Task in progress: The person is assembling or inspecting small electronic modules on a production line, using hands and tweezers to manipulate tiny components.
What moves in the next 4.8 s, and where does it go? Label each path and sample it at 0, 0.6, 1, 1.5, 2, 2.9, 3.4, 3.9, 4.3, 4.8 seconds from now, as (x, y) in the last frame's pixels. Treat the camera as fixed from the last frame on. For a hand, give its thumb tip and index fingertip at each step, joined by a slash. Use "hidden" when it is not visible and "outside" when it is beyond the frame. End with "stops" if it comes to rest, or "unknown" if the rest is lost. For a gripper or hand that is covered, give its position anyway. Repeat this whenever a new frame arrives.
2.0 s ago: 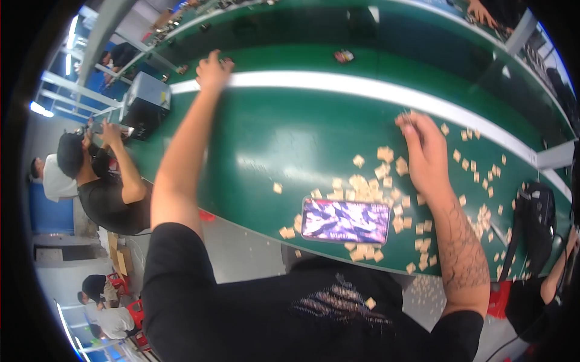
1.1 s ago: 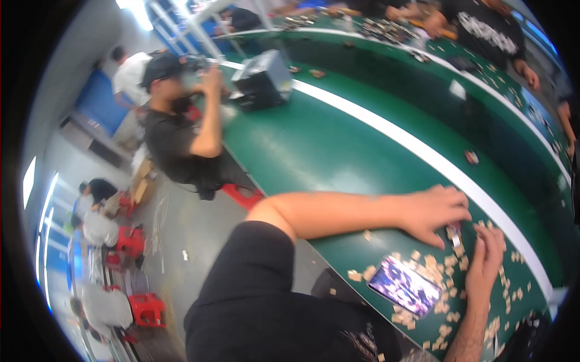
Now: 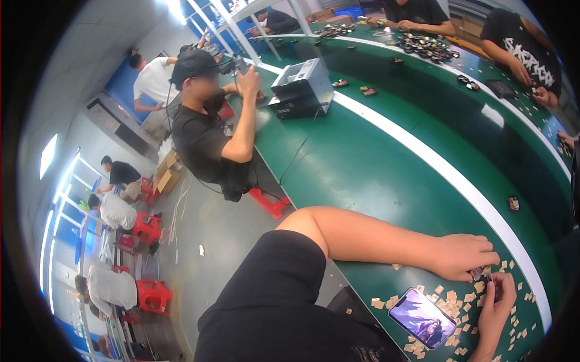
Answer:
small black module with red circuit board and battery: (482, 273) (481, 281) (472, 273) (472, 277) (474, 278) (488, 286) (485, 288) (478, 294) (476, 279) (471, 282)
left hand: (466, 280)/(490, 265) (466, 286)/(484, 272) (461, 277)/(485, 265) (461, 278)/(475, 271) (465, 279)/(479, 270) (468, 291)/(476, 286) (463, 294)/(470, 291) (461, 296)/(470, 289) (461, 279)/(471, 276) (459, 280)/(473, 276)
right hand: (494, 285)/(492, 280) (487, 293)/(495, 285) (476, 286)/(483, 276) (484, 283)/(486, 279) (481, 288)/(486, 283) (491, 286)/(494, 275) (488, 289)/(492, 280) (488, 300)/(491, 290) (484, 285)/(488, 276) (478, 287)/(482, 278)

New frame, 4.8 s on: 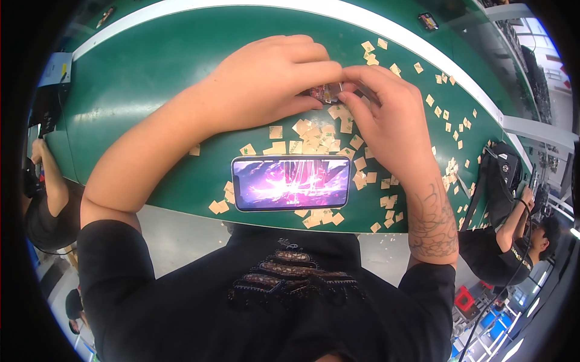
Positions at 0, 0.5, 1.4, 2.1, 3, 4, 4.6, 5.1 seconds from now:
small black module with red circuit board and battery: (328, 92) (326, 91) (326, 94) (322, 87) (328, 85) (331, 63) outside outside
small black module with red circuit board and battery: (105, 16) (105, 16) (105, 16) (105, 16) (105, 16) (105, 16) (105, 16) outside
metal tweezers: (360, 91) (368, 91) (364, 93) (358, 97) (368, 87) (366, 77) hidden hidden
left hand: (309, 99)/(324, 84) (309, 100)/(329, 74) (315, 93)/(334, 76) (312, 102)/(331, 71) (307, 105)/(322, 94) (317, 62)/(331, 44) outside (288, 1)/outside
right hand: (346, 93)/(343, 78) (339, 96)/(339, 77) (341, 92)/(342, 78) (340, 96)/(338, 79) (351, 82)/(353, 75) (344, 72)/(346, 59) (363, 69)/(358, 62) (371, 58)/(360, 46)

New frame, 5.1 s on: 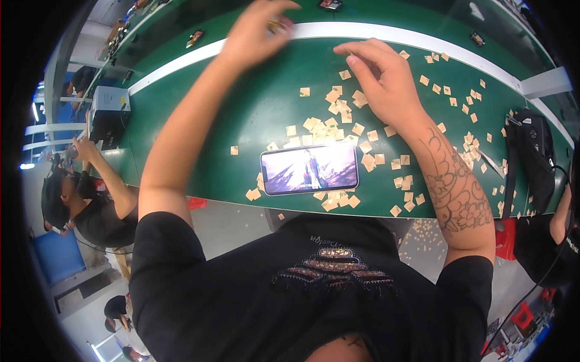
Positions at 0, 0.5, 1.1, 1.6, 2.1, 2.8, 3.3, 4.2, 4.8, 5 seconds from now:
small black module with red circuit board and battery: (279, 27) (310, 83) (293, 82) (294, 82) (293, 77) (300, 84) (312, 86) (304, 90) (301, 87) (298, 87)
metal tweezers: hidden (345, 81) (342, 81) (352, 85) (358, 89) (359, 82) (353, 82) (346, 83) stops
left hand: (289, 34)/(293, 8) (311, 107)/(327, 57) (313, 93)/(331, 55) (315, 96)/(328, 50) (311, 90)/(315, 47) (315, 96)/(324, 63) (314, 100)/(319, 86) (315, 102)/(318, 87) (313, 102)/(320, 73) (314, 101)/(319, 71)
right hand: (352, 59)/(343, 53) (334, 79)/(324, 73) (347, 86)/(340, 80) (344, 85)/(340, 77) (348, 91)/(344, 87) (342, 83)/(337, 73) (337, 85)/(331, 74) (332, 87)/(327, 77) stops

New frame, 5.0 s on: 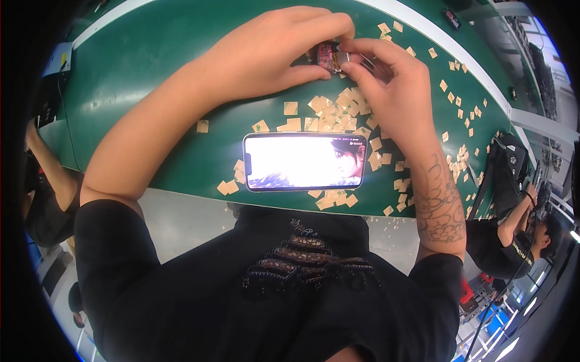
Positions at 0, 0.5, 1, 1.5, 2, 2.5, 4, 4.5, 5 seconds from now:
small black module with red circuit board and battery: (332, 58) (332, 59) (327, 56) (328, 62) (334, 28) outside hidden hidden hidden
small black module with red circuit board and battery: hidden hidden hidden outside outside outside (343, 50) (348, 55) (352, 56)
metal tweezers: (368, 62) (370, 65) (369, 60) hidden hidden hidden (369, 72) (378, 70) (382, 64)
left hand: (320, 73)/(343, 40) (320, 72)/(343, 40) (320, 70)/(339, 38) (309, 77)/(318, 65) (318, 30)/(328, 12) outside (331, 73)/(341, 37) (330, 76)/(342, 40) (323, 70)/(346, 38)
right hand: (345, 65)/(345, 48) (345, 64)/(346, 51) (344, 58)/(344, 48) (348, 60)/(351, 48) (357, 43)/(362, 28) (384, 37)/(379, 33) (362, 70)/(362, 60) (364, 69)/(367, 55) (365, 66)/(363, 50)

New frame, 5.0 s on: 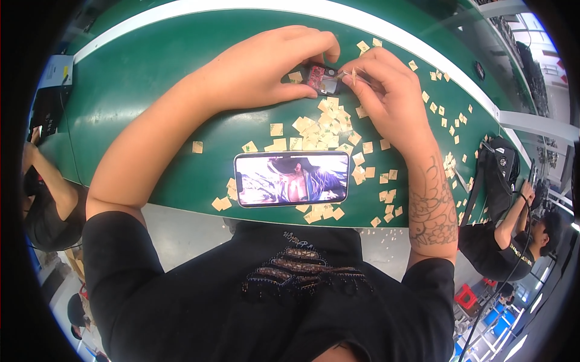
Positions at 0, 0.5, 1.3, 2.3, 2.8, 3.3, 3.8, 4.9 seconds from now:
small black module with red circuit board and battery: (324, 80) (333, 87) (323, 85) (326, 89) (340, 79) (348, 86) (341, 79) (342, 74)
metal tweezers: (362, 81) (377, 86) (361, 82) (367, 79) (362, 75) (367, 82) (366, 76) (370, 74)
left hand: (306, 91)/(326, 59) (309, 93)/(320, 80) (312, 94)/(326, 74) (316, 101)/(331, 76) (320, 99)/(333, 86) (315, 100)/(324, 87) (318, 95)/(334, 86) (317, 92)/(343, 81)

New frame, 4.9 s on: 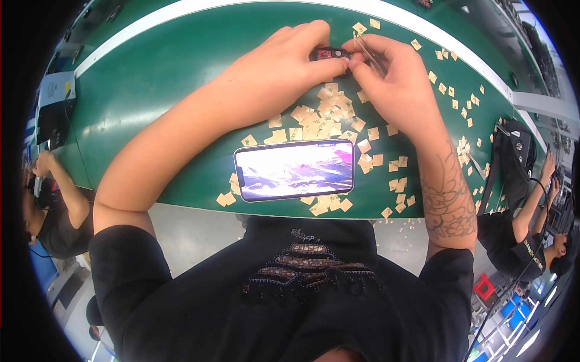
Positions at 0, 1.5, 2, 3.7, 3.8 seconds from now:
small black module with red circuit board and battery: (331, 56) outside outside stops
small black module with red circuit board and battery: hidden hidden outside (326, 62) (327, 60)
metal tweezers: (371, 56) (380, 43) (385, 46) (380, 62) (384, 59)
left hand: (316, 80)/(342, 65) outside outside (306, 68)/(329, 40) (307, 66)/(329, 38)
right hand: (351, 62)/(348, 50) (360, 36)/(361, 34) (366, 34)/(360, 27) (363, 55)/(362, 51) (364, 54)/(364, 51)

